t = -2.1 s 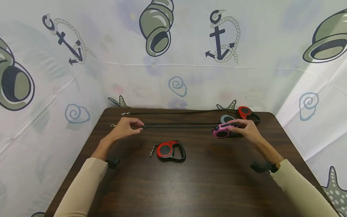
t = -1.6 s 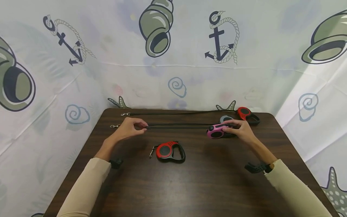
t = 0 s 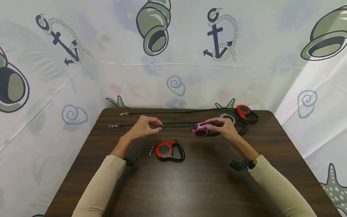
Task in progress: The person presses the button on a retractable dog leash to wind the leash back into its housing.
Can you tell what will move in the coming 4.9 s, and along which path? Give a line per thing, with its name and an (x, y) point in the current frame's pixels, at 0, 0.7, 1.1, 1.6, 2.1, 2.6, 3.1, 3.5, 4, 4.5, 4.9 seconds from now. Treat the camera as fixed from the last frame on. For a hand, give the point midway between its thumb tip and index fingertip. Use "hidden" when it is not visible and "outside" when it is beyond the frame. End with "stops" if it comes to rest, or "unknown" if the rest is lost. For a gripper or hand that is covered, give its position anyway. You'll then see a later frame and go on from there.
pink retractable dog leash: (204, 130) (199, 130) (196, 131) (193, 131) (195, 132) (196, 134) (198, 140) (201, 145) (202, 148) (202, 149) (201, 152)
left hand: (157, 128) (164, 129) (168, 129) (172, 129) (174, 131) (177, 134) (182, 139) (185, 143) (186, 144) stops
right hand: (202, 125) (196, 125) (194, 126) (191, 126) (192, 127) (193, 128) (195, 133) (198, 137) (198, 139) (198, 142) (198, 143)

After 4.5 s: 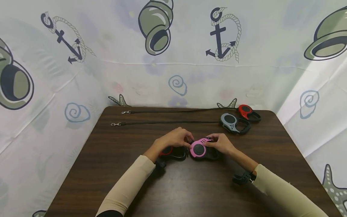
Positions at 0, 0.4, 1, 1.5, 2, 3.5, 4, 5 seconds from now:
left hand: (188, 144) (187, 145) (187, 145) (178, 137) (164, 131) (124, 125) (120, 124) (119, 124)
right hand: (200, 141) (200, 143) (202, 141) (211, 137) (221, 132) (229, 129) stops

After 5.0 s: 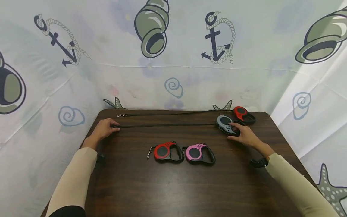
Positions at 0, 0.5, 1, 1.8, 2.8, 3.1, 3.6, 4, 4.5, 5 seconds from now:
grey retractable dog leash: (229, 125) (230, 125) (231, 127) (234, 125) (237, 124) (239, 127) (242, 129) (243, 129) stops
right hand: (224, 131) (224, 130) (225, 130) (229, 126) (234, 122) (236, 123) (241, 121) stops

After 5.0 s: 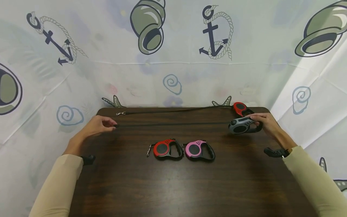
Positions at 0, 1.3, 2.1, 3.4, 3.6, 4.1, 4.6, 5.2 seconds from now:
grey retractable dog leash: (244, 125) (236, 126) (229, 124) (219, 124) (219, 125) (217, 124) (213, 124) (209, 124)
left hand: (111, 127) (118, 126) (122, 126) (131, 126) (131, 126) (134, 126) (138, 125) (143, 124)
right hand: (243, 116) (234, 120) (228, 119) (218, 119) (217, 119) (215, 119) (211, 119) (207, 119)

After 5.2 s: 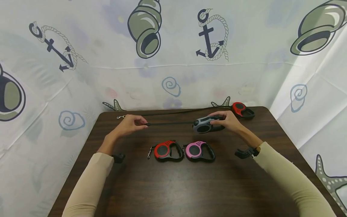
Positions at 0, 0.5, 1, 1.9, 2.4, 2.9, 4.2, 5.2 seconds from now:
grey retractable dog leash: (208, 125) (204, 125) (200, 125) (193, 125) (189, 125) (189, 125) (195, 129) (196, 130)
left hand: (143, 126) (148, 126) (152, 125) (160, 125) (163, 124) (167, 124) (178, 129) (178, 128)
right hand: (205, 119) (202, 119) (198, 119) (191, 119) (187, 119) (187, 119) (193, 121) (194, 124)

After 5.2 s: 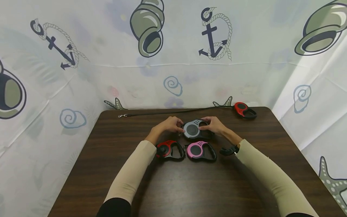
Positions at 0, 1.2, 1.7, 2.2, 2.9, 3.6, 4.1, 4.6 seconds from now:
left hand: (179, 128) (169, 124) (150, 119) (136, 116) (129, 117) (125, 119) (122, 121) (120, 123)
right hand: (195, 124) (203, 121) (218, 116) (232, 114) (234, 114) (236, 116) (238, 118) (239, 119)

